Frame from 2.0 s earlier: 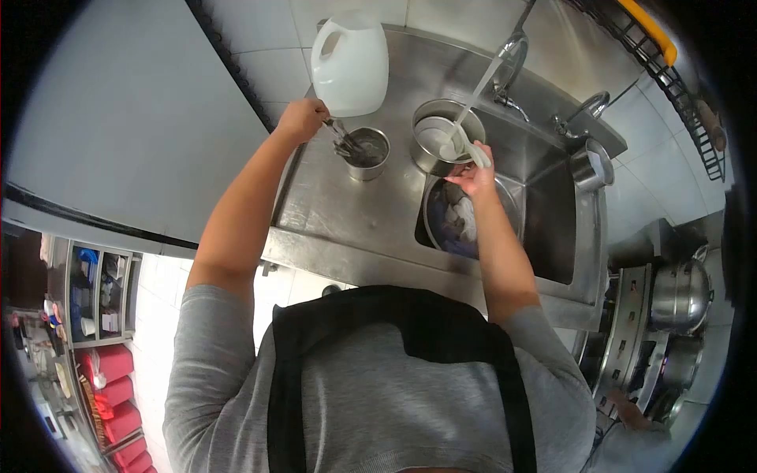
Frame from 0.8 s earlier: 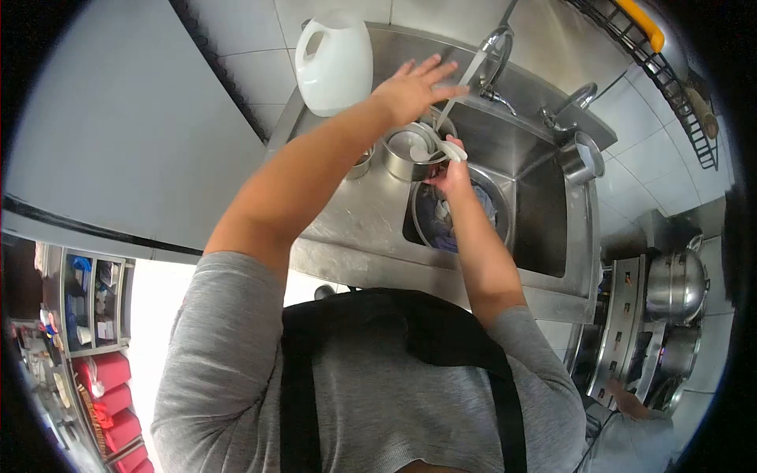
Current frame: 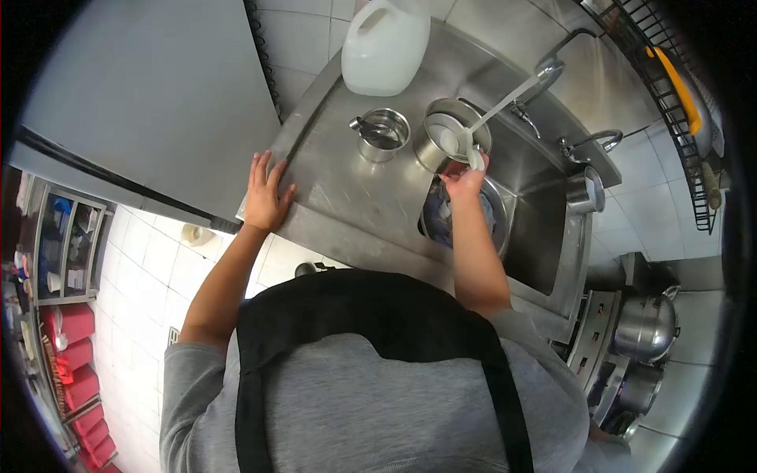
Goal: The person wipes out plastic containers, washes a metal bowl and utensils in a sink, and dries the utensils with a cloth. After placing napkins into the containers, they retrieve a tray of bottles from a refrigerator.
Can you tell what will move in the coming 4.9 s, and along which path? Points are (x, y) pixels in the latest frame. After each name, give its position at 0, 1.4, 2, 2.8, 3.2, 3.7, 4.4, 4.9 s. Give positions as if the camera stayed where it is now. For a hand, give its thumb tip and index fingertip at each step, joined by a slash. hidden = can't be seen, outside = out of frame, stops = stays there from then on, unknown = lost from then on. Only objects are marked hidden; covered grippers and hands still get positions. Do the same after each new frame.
large steel pot with white rice paddles: (452, 136) (455, 142) (451, 137) (452, 137) (458, 136) (459, 133) (457, 134) (438, 177)
chrome faucet handle: (528, 121) (528, 121) (528, 121) (528, 121) (528, 121) (528, 121) (534, 113) (543, 119)
left hand: (291, 185)/(284, 160) (289, 189)/(286, 177) (289, 189)/(287, 177) (409, 172)/(407, 160) (441, 147)/(434, 148) (438, 145)/(428, 146) (441, 151)/(432, 138) (414, 201)/(409, 179)
right hand: (481, 148)/(468, 153) (478, 154)/(466, 151) (473, 149)/(465, 148) (487, 152)/(462, 151) (490, 157)/(477, 159) (536, 137)/(532, 134) (538, 108)/(540, 113) (441, 130)/(438, 142)

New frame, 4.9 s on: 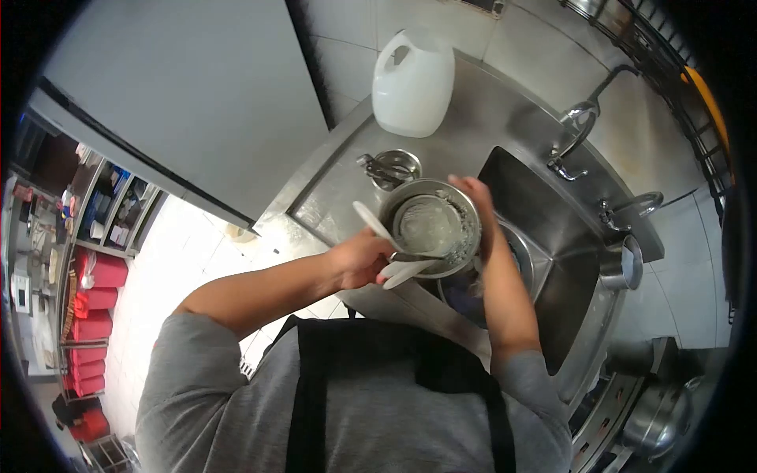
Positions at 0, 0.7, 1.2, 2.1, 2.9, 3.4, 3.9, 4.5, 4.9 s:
large steel pot with white rice paddles: (429, 228) (183, 295) (137, 319) (87, 270) (95, 141) (116, 94) (126, 81) stops
small steel cup: (396, 169) (360, 177) (160, 252) (123, 187) (127, 119) (130, 97) (131, 91) (130, 98) (120, 125)
bunch of metal utensils: (380, 169) (351, 169) (157, 248) (121, 188) (125, 119) (129, 97) (130, 90) (128, 96) (118, 124)
left hand: (396, 249)/(401, 226) (178, 325)/(174, 311) (142, 340)/(140, 338) (90, 283)/(90, 283) (89, 150)/(92, 148) (111, 99)/(114, 99) (123, 84)/(125, 84) (112, 90)/(117, 88) (92, 173)/(94, 172)
right hand: (452, 179)/(452, 191) (379, 170)/(378, 174) (161, 245)/(162, 249) (125, 181)/(125, 184) (128, 116)/(127, 118) (129, 96)/(128, 99) (128, 91)/(128, 93) (128, 97)/(127, 99) (120, 121)/(120, 122)

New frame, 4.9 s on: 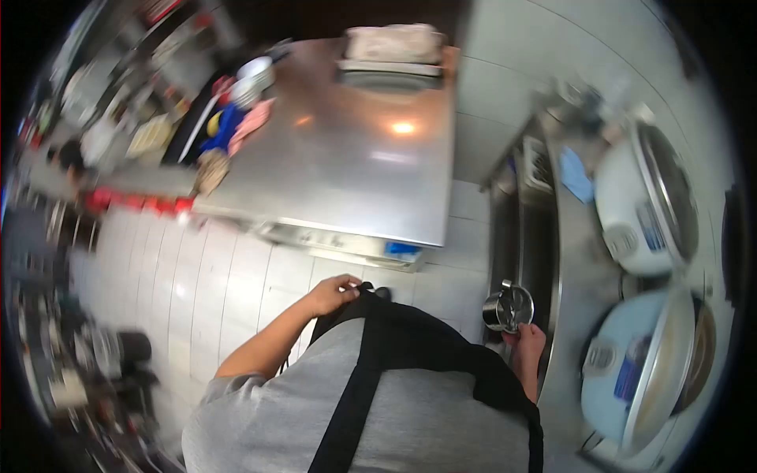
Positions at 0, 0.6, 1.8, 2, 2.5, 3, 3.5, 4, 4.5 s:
small steel cup: (509, 310) (236, 248) (113, 170) (129, 143) (172, 129) stops
bunch of metal utensils: (510, 304) (223, 247) (110, 173) (124, 146) (165, 128) stops
white plastic spoon: hidden hidden (179, 137) (165, 144) (164, 146) (163, 148) (151, 144) (144, 162) (136, 163)
shiny metal spoon: hidden hidden (168, 137) (165, 138) (156, 141) (148, 144) stops
beige cloth: (212, 171) (212, 171) (212, 171) (212, 171) (212, 171) (214, 165) (159, 145) (149, 162) (147, 152)
left hand: (354, 293)/(358, 283) (213, 259)/(215, 261) (105, 176)/(108, 174) (121, 147)/(125, 146) (164, 131)/(167, 131) (162, 147)/(161, 146) (148, 158)/(148, 159) (136, 176)/(137, 176) (133, 170)/(132, 167)
right hand: (521, 323)/(518, 332) (252, 248)/(252, 255) (163, 155)/(175, 143) (152, 165)/(160, 150) (142, 183)/(149, 177) (202, 176)/(204, 170) (147, 137)/(153, 133) (141, 159)/(151, 149) (143, 149)/(144, 143)

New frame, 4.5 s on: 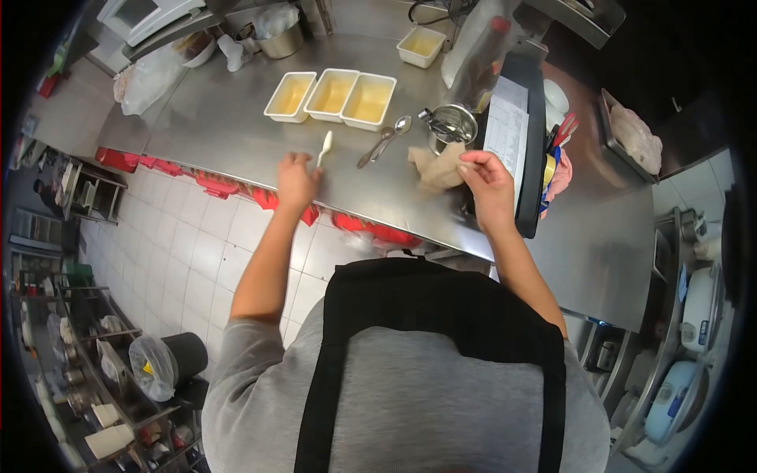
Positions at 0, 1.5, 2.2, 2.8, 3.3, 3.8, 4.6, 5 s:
shiny metal spoon: (392, 137) hidden (411, 176) (435, 178) (445, 179) stops
brown spoon: (375, 147) (375, 147) (375, 147) (375, 147) (376, 141) (391, 170) (363, 217) (373, 174)
beige cloth: (439, 168) (395, 194) (393, 177) (419, 198) (403, 212) (397, 175) (374, 231) (376, 163)
left hand: (316, 166)/(311, 159) (378, 211)/(378, 205) (387, 206)/(387, 200) (408, 208)/(397, 194) (370, 155)/(364, 150) (376, 194)/(376, 193) (342, 218)/(349, 214) (360, 188)/(358, 186)
right hand: (460, 171)/(463, 159) (407, 173)/(405, 170) (422, 161)/(409, 155) (433, 180)/(419, 174) (423, 187)/(407, 191) (409, 170)/(402, 161) (391, 225)/(381, 223) (399, 156)/(392, 144)

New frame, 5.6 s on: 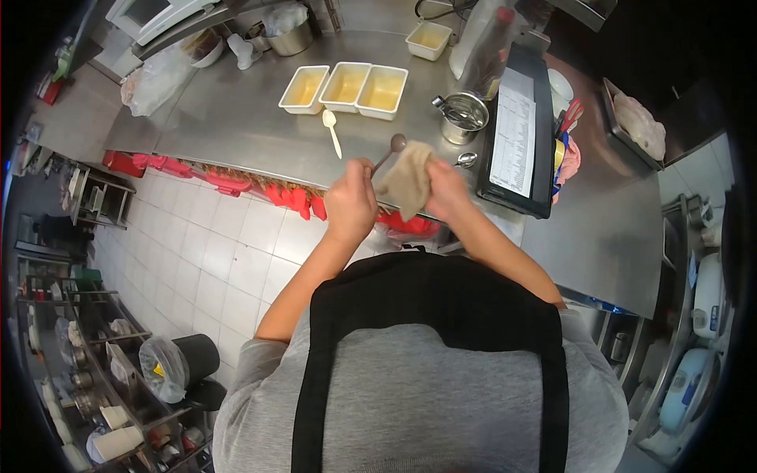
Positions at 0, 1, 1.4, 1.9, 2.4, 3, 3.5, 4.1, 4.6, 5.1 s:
white plastic spoon: (332, 132) (332, 132) (332, 132) (370, 132) (398, 145) (433, 163) stops
brown spoon: (388, 154) (424, 159) (363, 123) hidden hidden (419, 154) stops
beige cloth: (406, 179) (419, 210) (430, 223) (587, 217) (594, 178) (352, 155) (229, 242) (321, 183) (446, 214) (572, 230)
left hand: (369, 172)/(369, 168) (424, 192)/(420, 173) (372, 127)/(372, 134) (362, 148)/(361, 135) (478, 144)/(477, 128) (374, 166)/(373, 141) (218, 218)/(216, 216) (321, 191)/(329, 172) (476, 209)/(477, 198) (580, 245)/(595, 232)
right hand: (420, 158)/(411, 153) (429, 192)/(420, 183) (435, 215)/(433, 202) (612, 230)/(618, 207) (604, 199)/(604, 170) (540, 197)/(535, 160) (515, 195)/(512, 165) (496, 214)/(491, 189) (559, 271)/(558, 248) (619, 328)/(624, 312)

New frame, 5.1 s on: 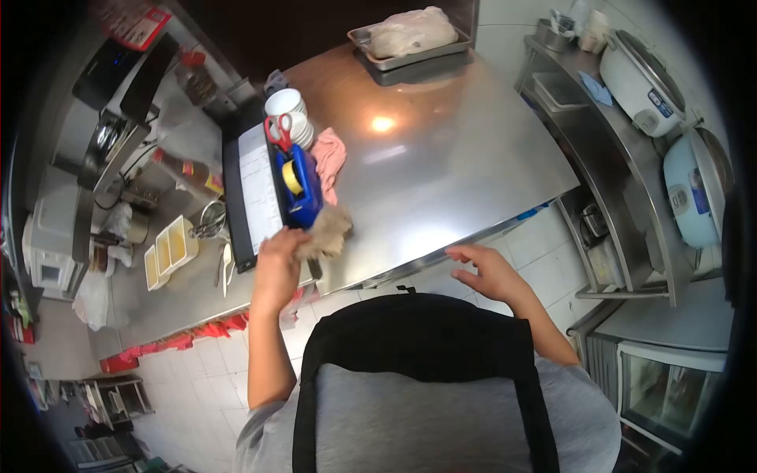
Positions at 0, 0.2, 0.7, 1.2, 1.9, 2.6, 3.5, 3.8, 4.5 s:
beige cloth: (324, 233) (341, 247) (343, 237) stops
blue cloth: (595, 89) (595, 89) (595, 89) (588, 81) (542, 83) (506, 81) (515, 117) (489, 146) (499, 162)
left hand: (297, 260)/(302, 235) (341, 280)/(343, 251) (429, 199)/(430, 176) (507, 147)/(502, 128) (545, 64)/(541, 64) (492, 47)/(487, 46) (469, 102)/(464, 89) (443, 124)/(434, 118) (501, 177)/(503, 176)
right hand: (457, 274)/(452, 251) (476, 268)/(474, 243) (574, 115)/(577, 96) (588, 88)/(593, 86) (544, 84)/(541, 72) (524, 70)/(517, 70) (545, 84)/(537, 77) (511, 107)/(505, 101) (533, 149)/(530, 144)

